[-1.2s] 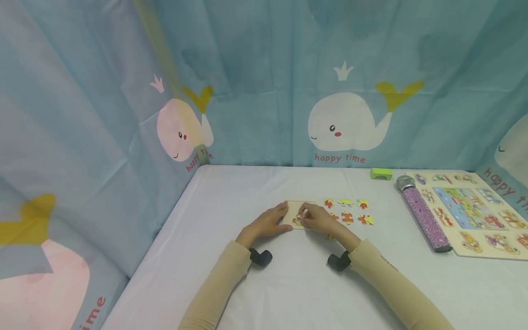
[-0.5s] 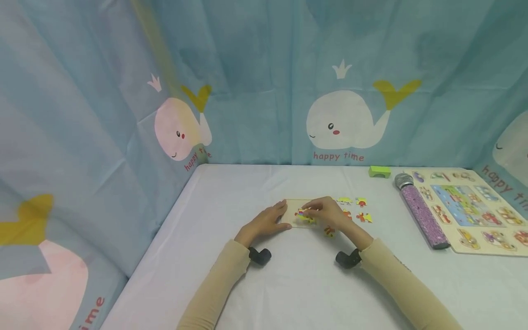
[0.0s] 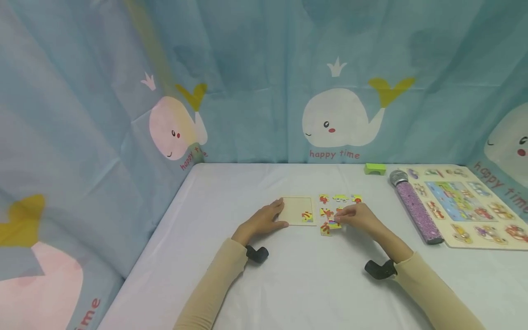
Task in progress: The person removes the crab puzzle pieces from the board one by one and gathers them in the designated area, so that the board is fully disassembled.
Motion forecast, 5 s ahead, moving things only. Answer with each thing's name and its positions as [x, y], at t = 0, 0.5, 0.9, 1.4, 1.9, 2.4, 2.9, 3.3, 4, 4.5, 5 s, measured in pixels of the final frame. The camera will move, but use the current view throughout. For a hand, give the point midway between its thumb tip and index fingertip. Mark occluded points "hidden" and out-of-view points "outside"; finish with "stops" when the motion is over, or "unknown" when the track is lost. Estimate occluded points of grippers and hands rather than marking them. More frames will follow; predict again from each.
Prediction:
yellow and purple crab puzzle piece: [333, 223] [343, 228] [346, 230] stops
yellow and red striped crab puzzle piece: [308, 216] [308, 216] [308, 216] [308, 216] [308, 217] [307, 215] [307, 215] [306, 215] [343, 217] [369, 229] [368, 232]
right hand: [330, 220] [342, 226] [345, 229] [331, 220] [301, 214] [302, 218] [303, 216] [303, 213] [339, 215] [367, 225] [367, 229]

